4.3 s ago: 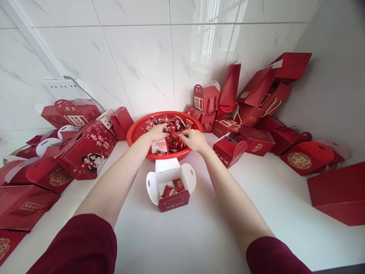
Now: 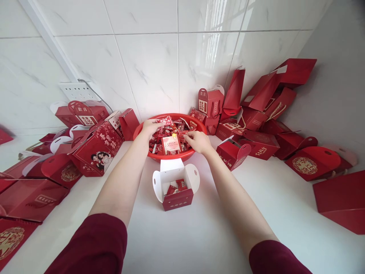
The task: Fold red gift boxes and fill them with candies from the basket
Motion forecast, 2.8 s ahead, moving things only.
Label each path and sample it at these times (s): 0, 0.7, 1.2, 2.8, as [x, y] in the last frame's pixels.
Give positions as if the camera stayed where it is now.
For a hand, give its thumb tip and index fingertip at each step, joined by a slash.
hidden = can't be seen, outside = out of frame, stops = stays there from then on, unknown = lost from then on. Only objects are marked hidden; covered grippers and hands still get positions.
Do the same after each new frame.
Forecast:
small red gift box with white interior: [177, 189] [177, 189] [173, 191] [182, 212]
red patterned candy packet: [165, 122] [175, 176] [168, 196] hidden
left hand: [168, 123]/[164, 122] [169, 168]/[177, 148] [165, 216]/[176, 170] [174, 252]/[171, 222]
right hand: [185, 135]/[189, 143] [186, 135]/[187, 141] [186, 215]/[179, 217] [183, 249]/[204, 231]

